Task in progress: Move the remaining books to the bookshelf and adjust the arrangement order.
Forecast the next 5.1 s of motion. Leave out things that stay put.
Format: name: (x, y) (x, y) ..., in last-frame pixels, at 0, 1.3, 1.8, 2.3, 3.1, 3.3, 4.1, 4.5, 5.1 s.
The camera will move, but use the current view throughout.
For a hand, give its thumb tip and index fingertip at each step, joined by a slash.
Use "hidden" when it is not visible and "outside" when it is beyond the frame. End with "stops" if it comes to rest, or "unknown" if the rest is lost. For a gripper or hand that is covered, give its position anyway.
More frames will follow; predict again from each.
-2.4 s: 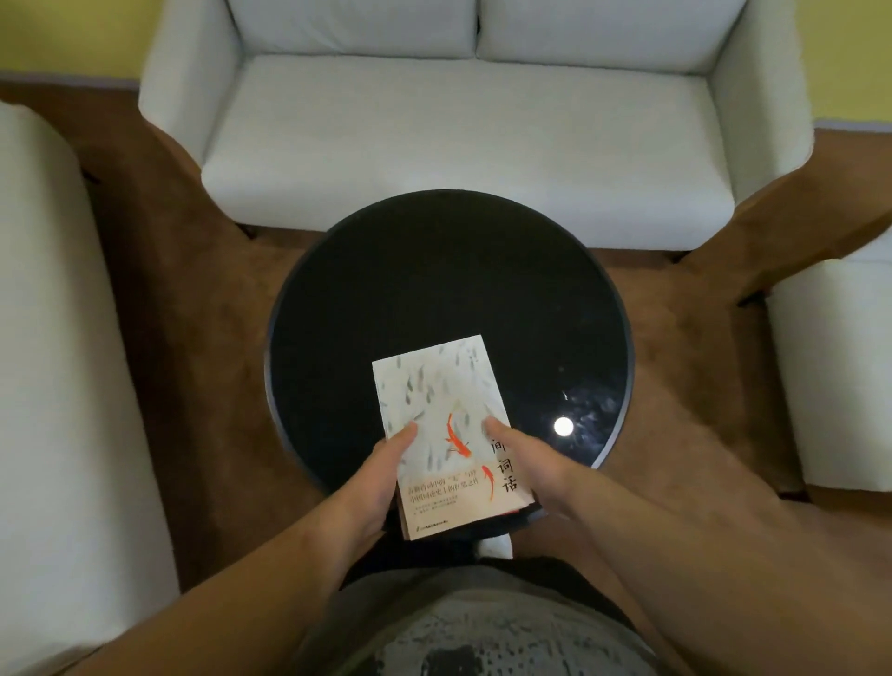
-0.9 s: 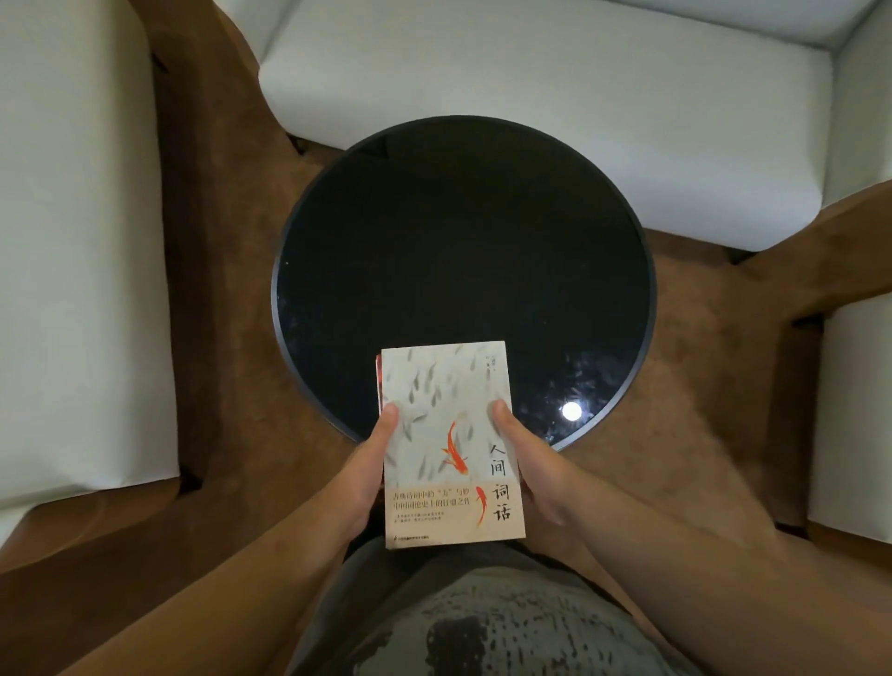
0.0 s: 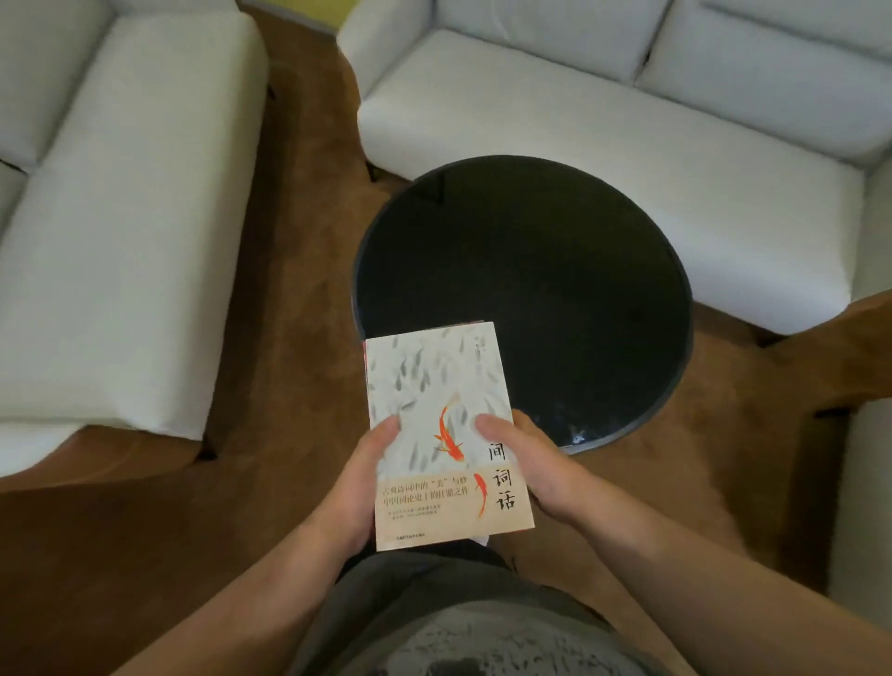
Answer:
stack of books: (446, 435) outside outside outside outside outside outside outside outside
white book with koi fish cover: (447, 435) outside outside outside outside outside outside outside outside
left hand: (414, 424)/(437, 428) outside outside outside outside outside outside outside outside
right hand: (472, 422)/(477, 417) outside outside outside outside outside outside outside outside

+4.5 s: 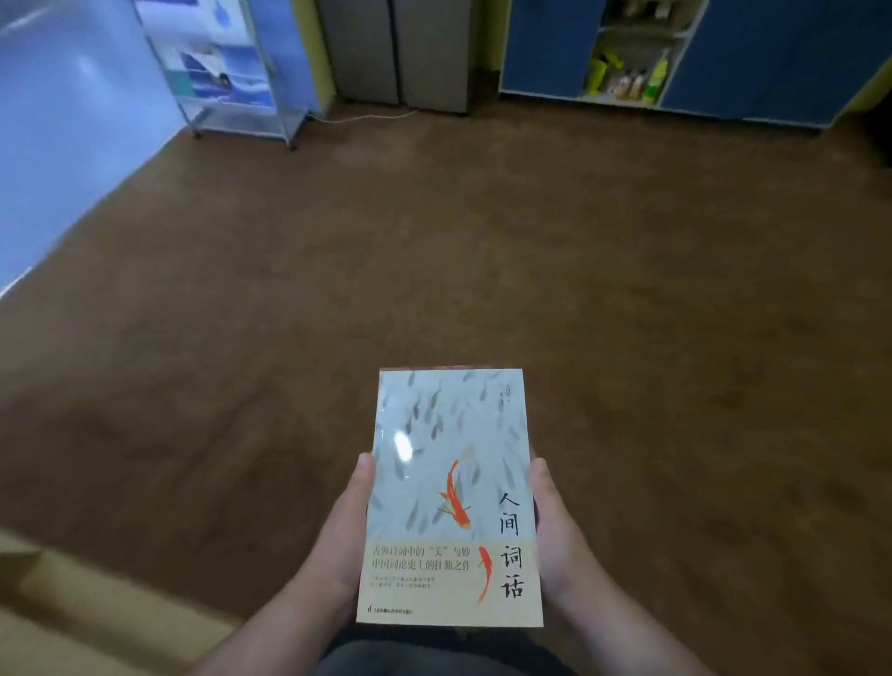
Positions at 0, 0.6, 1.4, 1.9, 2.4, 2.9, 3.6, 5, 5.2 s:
stack of books: (450, 492) (234, 396) outside outside outside outside outside outside outside
white book with koi fish cover: (450, 495) (224, 391) outside outside outside outside outside outside outside
left hand: (373, 455)/(439, 478) (150, 394)/(181, 384) outside outside outside outside outside outside outside
right hand: (520, 452)/(480, 453) (243, 347)/(235, 342) outside outside outside outside outside outside outside

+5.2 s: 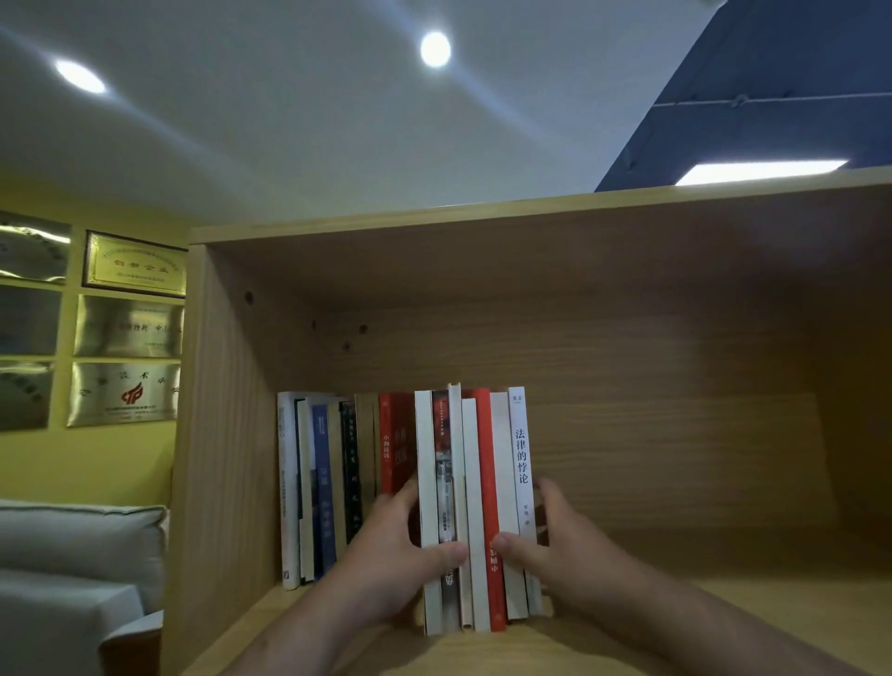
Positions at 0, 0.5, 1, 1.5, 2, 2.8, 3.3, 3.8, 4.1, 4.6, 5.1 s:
stack of books: (478, 509) (435, 493) (437, 490) (437, 489) (434, 487) (438, 490) (447, 488) stops
white book with koi fish cover: (428, 510) (382, 493) (380, 435) (382, 431) (389, 447) stops
orange book with black band: (507, 502) (461, 490) (464, 489) (463, 489) (463, 486) (461, 490) (463, 500) (460, 501) (458, 499) (458, 504) (405, 526)
pair of white and peach paperbacks: (468, 509) (410, 493) (409, 487) (411, 480) (396, 479) (429, 514) (429, 514) (429, 514) (429, 514) (429, 514) hidden
left hand: (468, 546)/(450, 471) (433, 528)/(374, 423) (434, 567)/(431, 458) (451, 561)/(421, 465) (429, 513)/(388, 437) (428, 533)/(412, 442) (462, 420)/(464, 385) (466, 417)/(462, 390) (475, 442)/(447, 405) (474, 495)/(454, 454) (377, 509)/(376, 464)
right hand: (491, 538)/(504, 481) (440, 539)/(449, 508) (441, 529)/(462, 488) (444, 534)/(454, 477) (451, 523)/(457, 477) (475, 498)/(483, 480) (474, 514)/(480, 476) (478, 508)/(480, 473) (482, 505)/(482, 471) (485, 499)/(478, 472) (467, 500)/(466, 479)

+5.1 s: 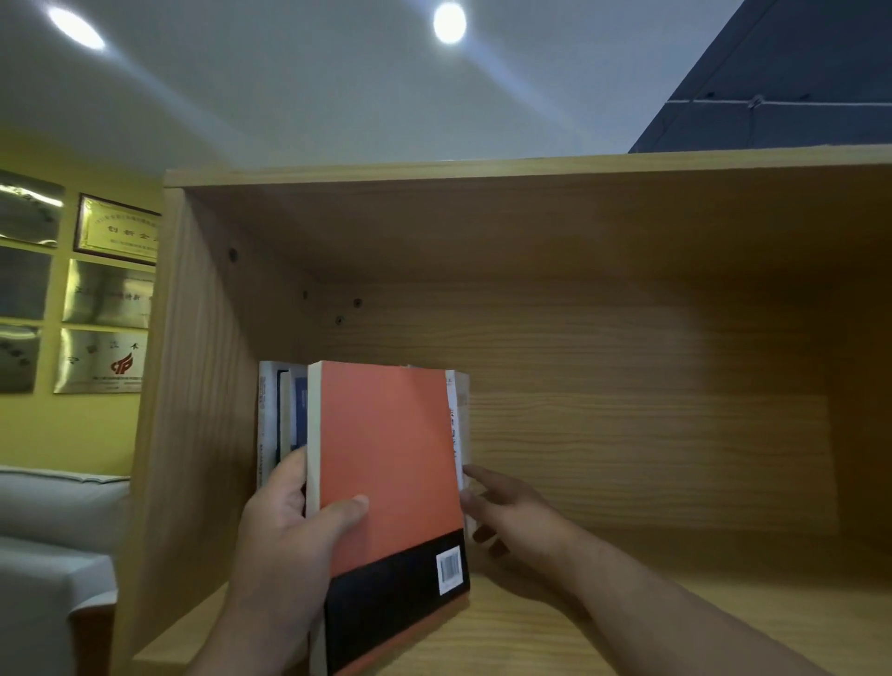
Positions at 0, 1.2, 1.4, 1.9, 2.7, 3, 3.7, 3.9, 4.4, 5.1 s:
stack of books: (437, 471) (437, 471) (437, 471) (437, 471) (437, 471) (437, 471) (414, 405) (417, 470) stops
orange book with black band: (390, 509) (482, 475) (477, 482) (471, 473) (476, 473) (476, 473) (448, 442) (452, 470) stops
pair of white and peach paperbacks: hidden (412, 468) (415, 467) (415, 469) (400, 485) (339, 475) (297, 464) (332, 479) (433, 544) (520, 475)
left hand: (361, 489)/(362, 440) (432, 479)/(409, 429) (432, 481)/(413, 438) (430, 489)/(412, 454) (417, 481)/(400, 453) (347, 483)/(326, 462) (297, 482)/(289, 451) (320, 494)/(316, 456) (390, 515)/(409, 494) (434, 504)/(400, 405)
right hand: (458, 486)/(458, 464) (452, 486)/(470, 450) (454, 514)/(470, 455) (444, 535)/(464, 444) (462, 534)/(475, 448) (458, 536)/(472, 448) (453, 555)/(441, 448) (482, 504)/(457, 451) (505, 518)/(497, 453) (527, 478)/(534, 487)

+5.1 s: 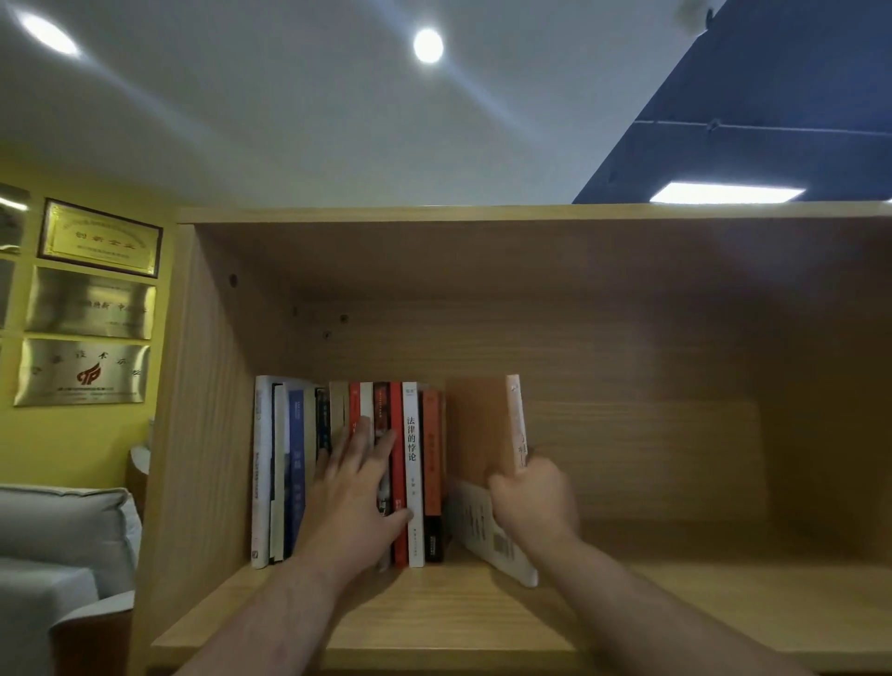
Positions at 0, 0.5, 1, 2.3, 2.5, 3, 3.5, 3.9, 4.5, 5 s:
white book with koi fish cover: (367, 404) (367, 404) (367, 404) (367, 404) (378, 464) (381, 454) (360, 472) (384, 463) (497, 426) (538, 422)
pair of white and peach paperbacks: (492, 474) (445, 479) (443, 474) (433, 474) stops
left hand: (416, 502)/(386, 414) (407, 496)/(382, 414) (400, 496)/(371, 411) (377, 488)/(367, 437) (380, 486)/(373, 436) (398, 465)/(381, 447) (364, 472)/(369, 456) (326, 456)/(335, 427) (381, 444)/(375, 426) (386, 471)/(359, 430)
right hand: (499, 477)/(505, 485) (421, 525)/(434, 455) (415, 508)/(435, 441) (432, 497)/(447, 448) (432, 497)/(445, 450) (431, 496)/(445, 451) (438, 497)/(449, 453) (446, 479)/(437, 486) (512, 432)/(523, 410) (548, 420)/(557, 406)

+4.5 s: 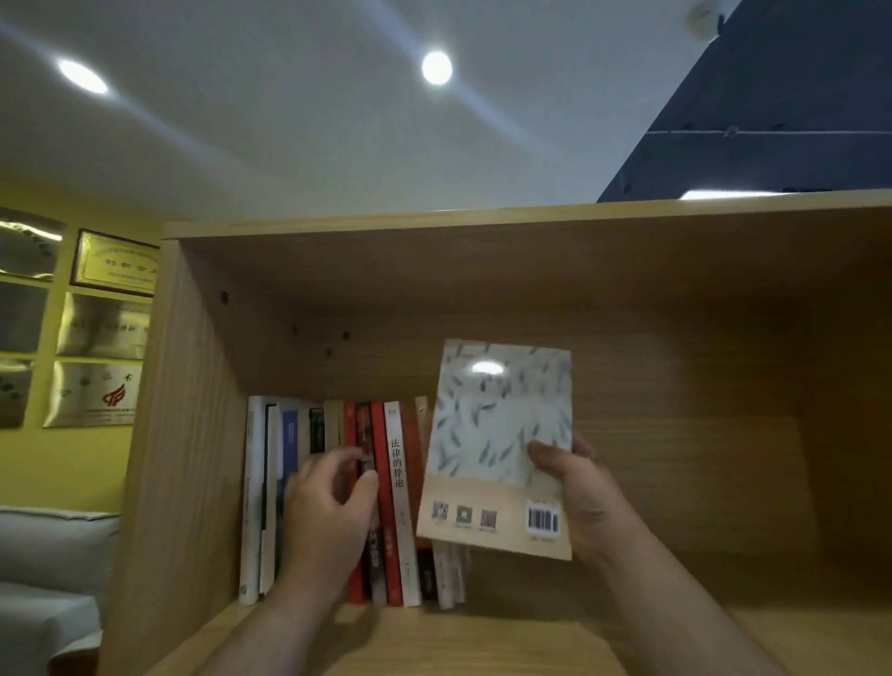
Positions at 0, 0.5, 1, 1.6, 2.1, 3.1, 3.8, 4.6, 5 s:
white book with koi fish cover: (499, 450) (549, 444) (456, 508) (450, 498) stops
beige book with dark navy spine: (333, 444) (333, 444) (333, 444) (333, 444) (335, 504) (269, 523) (545, 470) (466, 505) (464, 503)
left hand: (376, 469)/(371, 449) (383, 499)/(356, 453) (395, 543)/(334, 422) (380, 518)/(334, 426) (365, 445)/(335, 395) (252, 483)/(256, 451) (396, 529)/(381, 478) (399, 534)/(394, 491) (370, 503)/(353, 458)
right hand: (520, 455)/(533, 430) (560, 441)/(570, 426) (443, 522)/(448, 461) (431, 521)/(449, 469) (420, 558)/(443, 474) (437, 518)/(444, 478) (561, 476)/(558, 465) (453, 524)/(458, 470) (444, 524)/(459, 493)

